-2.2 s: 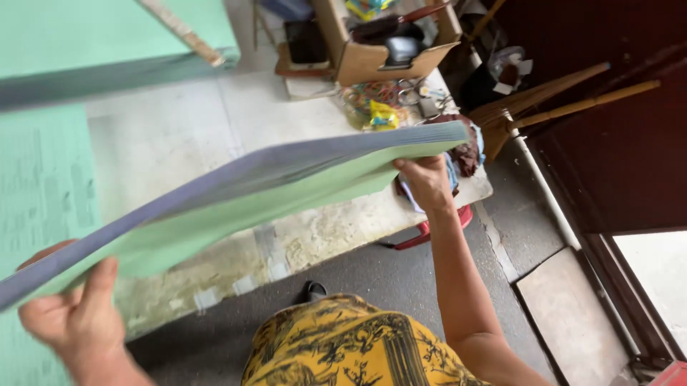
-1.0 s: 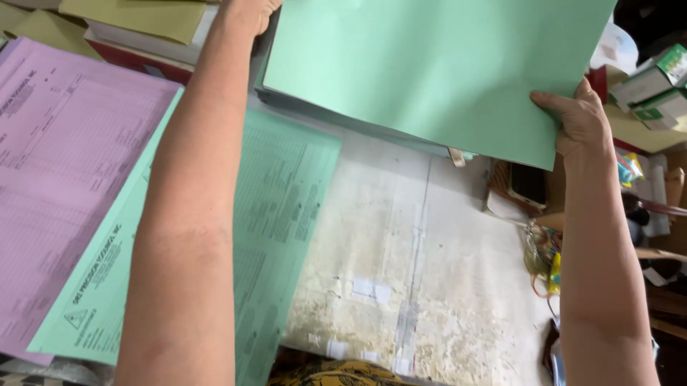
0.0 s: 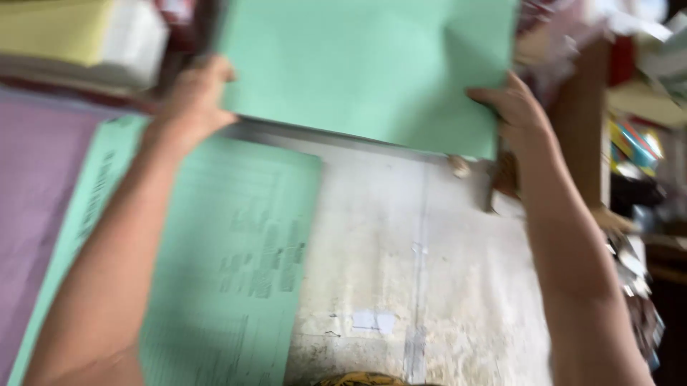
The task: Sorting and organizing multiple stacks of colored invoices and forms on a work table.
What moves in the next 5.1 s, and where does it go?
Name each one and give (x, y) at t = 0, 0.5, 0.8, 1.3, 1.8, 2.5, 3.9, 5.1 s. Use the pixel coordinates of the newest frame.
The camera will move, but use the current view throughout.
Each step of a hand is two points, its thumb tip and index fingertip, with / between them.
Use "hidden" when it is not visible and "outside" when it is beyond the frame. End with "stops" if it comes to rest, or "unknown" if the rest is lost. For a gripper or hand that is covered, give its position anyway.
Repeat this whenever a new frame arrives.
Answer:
thick stack of green-backed sheets: (365, 59) (342, 68) (340, 68) (363, 56) (347, 62) (322, 46) (322, 46) hidden
flat wooden stick: (458, 166) (458, 166) (458, 166) (458, 166) (458, 166) (469, 172) (389, 74) hidden
left hand: (234, 119)/(228, 71) (229, 129)/(209, 89) (241, 134)/(222, 79) (250, 122)/(241, 67) (315, 153)/(325, 121) (314, 127)/(310, 97) (83, 377)/(88, 355) outside
right hand: (469, 88)/(475, 62) (458, 83)/(493, 48) (447, 94)/(485, 60) (444, 107)/(473, 71) (443, 97)/(460, 68) (478, 210)/(469, 219) (398, 216)/(392, 212) (67, 297)/(57, 266)

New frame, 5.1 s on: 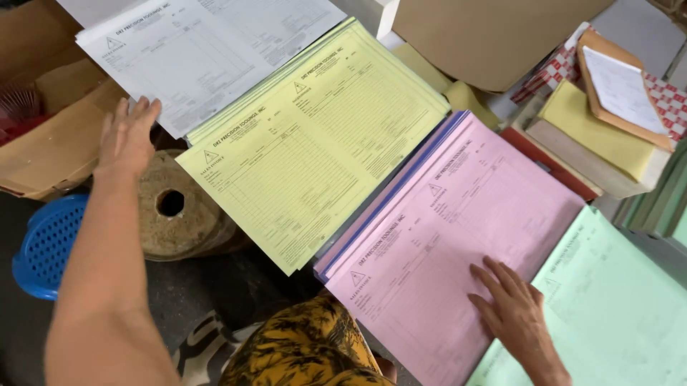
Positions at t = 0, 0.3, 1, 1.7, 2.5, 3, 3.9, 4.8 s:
bundle of collated multicolored invoices: (215, 43) (188, 47) (311, 87) (337, 114) (404, 212) (454, 226) (564, 382) hidden
set of white, yellow and pink invoices: hidden hidden hidden (166, 13) (244, 115) (270, 95) (368, 185) (486, 285)
left hand: (136, 132)/(154, 98) (149, 89)/(152, 86) (138, 75)/(156, 69) (112, 32)/(107, 29) (208, 189)/(218, 181) (189, 148)/(185, 134) (339, 243)/(332, 237) (415, 359)/(429, 356)
right hand: (472, 296)/(476, 267) (494, 270)/(497, 235) (281, 177)/(239, 144) (309, 160)/(318, 137) (346, 319)/(370, 306) (443, 324)/(459, 306) outside unknown

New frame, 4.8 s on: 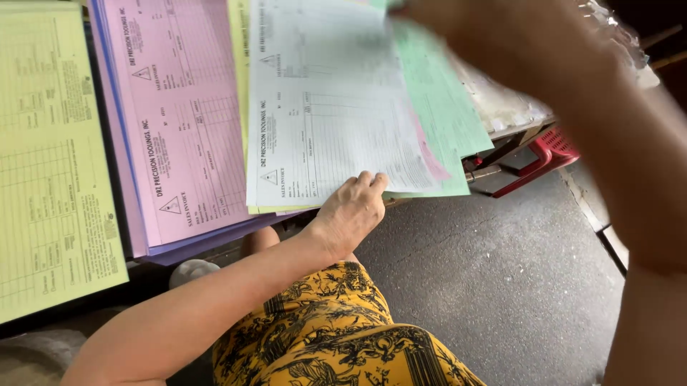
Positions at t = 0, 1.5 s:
left hand: (356, 213)/(360, 199) (130, 165)/(137, 159)

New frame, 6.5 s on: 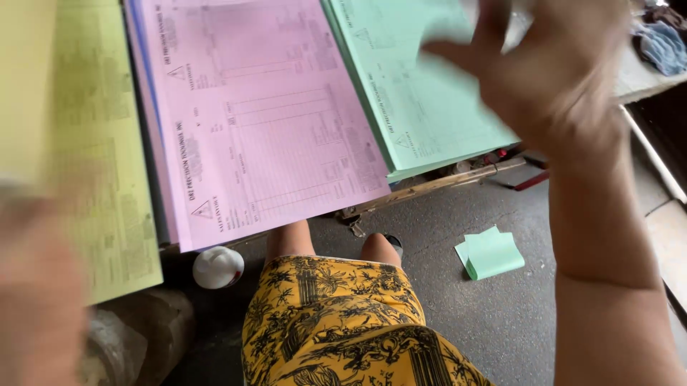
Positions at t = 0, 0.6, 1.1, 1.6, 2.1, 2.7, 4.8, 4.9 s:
bundle of collated multicolored invoices: hidden (432, 74) (428, 80) (421, 22) (362, 22) outside (349, 109) (347, 114)
set of white, yellow and pink invoices: (24, 91) (201, 109) (232, 60) (364, 116) hidden hidden hidden hidden
left hand: (107, 217)/(132, 182) (231, 203)/(224, 200) (277, 124)/(292, 91) (397, 178)/(398, 165) (426, 68)/(419, 71) outside (261, 57)/(238, 36) (269, 90)/(241, 38)
right hand: (407, 86)/(439, 64) (460, 153)/(457, 152) (480, 125)/(478, 119) (441, 72)/(439, 49) (461, 74)/(449, 55) outside (335, 186)/(319, 181) (329, 200)/(316, 189)

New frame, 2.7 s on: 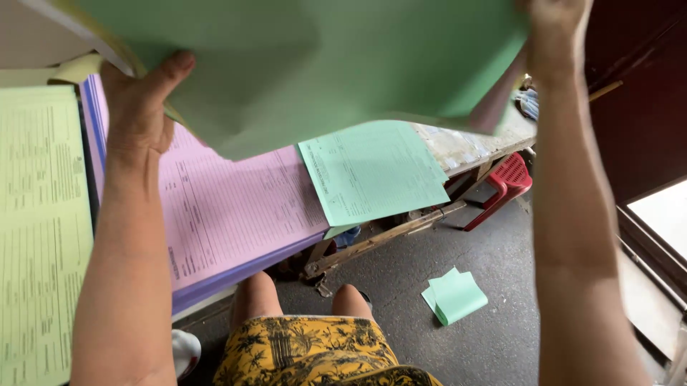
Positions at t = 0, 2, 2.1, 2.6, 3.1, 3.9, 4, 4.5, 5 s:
bundle of collated multicolored invoices: (322, 64) (300, 159) (300, 163) (231, 186) (185, 180) stops
loose green invoice sheet: (455, 296) (455, 296) (455, 296) (455, 296) (455, 296) (455, 296) (455, 296) (534, 248) (541, 242)
left hand: (189, 65)/(155, 22) (213, 122)/(194, 106) (226, 149)/(198, 107) (256, 125)/(260, 92) (512, 190)/(528, 167) (435, 277)/(435, 279) (447, 270)/(448, 275) (473, 256)/(479, 265) (475, 262)/(480, 272)
right hand: (529, 2)/(530, 6) (286, 232)/(269, 229) (284, 246)/(269, 237) (332, 297)/(325, 296) (416, 350)/(418, 337) (447, 335)/(460, 323) (447, 332)/(459, 320) (468, 324)/(473, 311) (483, 316)/(491, 306)

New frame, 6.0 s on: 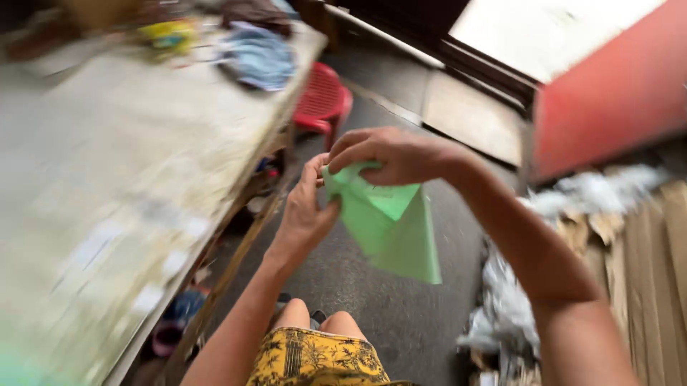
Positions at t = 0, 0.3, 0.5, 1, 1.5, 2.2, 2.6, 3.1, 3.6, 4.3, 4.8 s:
loose green invoice sheet: (389, 220) (313, 227) (203, 211) (14, 301) outside (18, 308) stops
left hand: (348, 200)/(327, 154) (197, 258)/(151, 209) (77, 337)/(74, 279) outside outside outside outside outside outside outside outside
right hand: (360, 175)/(327, 171) (188, 220)/(147, 256) (21, 235)/(36, 255) outside outside outside outside outside outside outside outside

